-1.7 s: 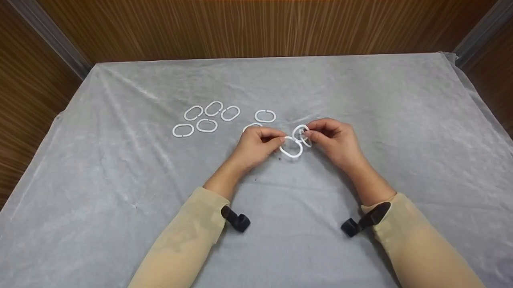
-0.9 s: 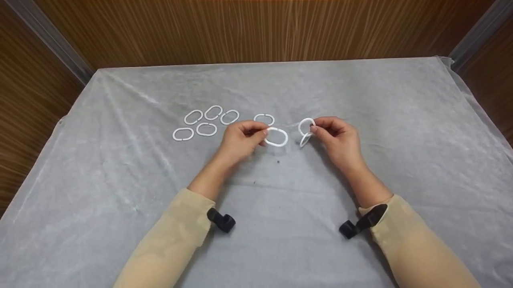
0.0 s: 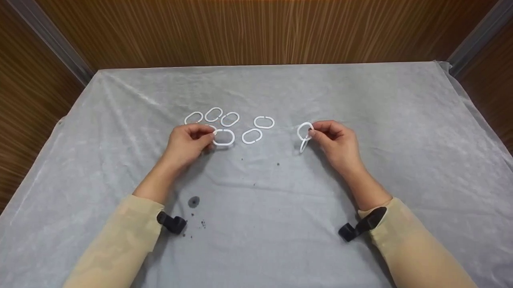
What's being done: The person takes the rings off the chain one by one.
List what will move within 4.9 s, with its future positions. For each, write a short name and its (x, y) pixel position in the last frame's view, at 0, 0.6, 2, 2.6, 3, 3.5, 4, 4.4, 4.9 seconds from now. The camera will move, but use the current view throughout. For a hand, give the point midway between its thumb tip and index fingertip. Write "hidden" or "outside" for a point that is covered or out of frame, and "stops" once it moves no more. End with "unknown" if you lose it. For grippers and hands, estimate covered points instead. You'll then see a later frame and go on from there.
white plastic C-ring: (305, 131) (305, 132) (305, 132) (301, 136) (299, 139) (294, 143) (293, 146) (292, 145) (292, 140)
left hand: (219, 133) (219, 136) (254, 128) (287, 131) (288, 135) (292, 138) (293, 142) (291, 141) (287, 137)
right hand: (314, 129) (314, 128) (314, 129) (309, 131) (307, 134) (303, 138) (302, 140) (304, 138) (305, 136)

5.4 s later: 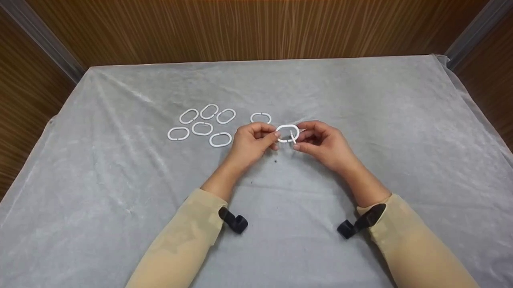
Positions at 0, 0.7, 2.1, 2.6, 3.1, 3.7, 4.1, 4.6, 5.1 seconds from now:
white plastic C-ring: (287, 134) (286, 132) (286, 129) (287, 129) (286, 128) (285, 127) (284, 126) (280, 127) (275, 138)
left hand: (284, 132) (283, 131) (284, 132) (284, 132) (284, 131) (283, 130) (281, 129) (278, 129) (271, 137)
right hand: (299, 136) (300, 135) (301, 139) (300, 139) (301, 139) (300, 140) (301, 139) (305, 135) (310, 131)

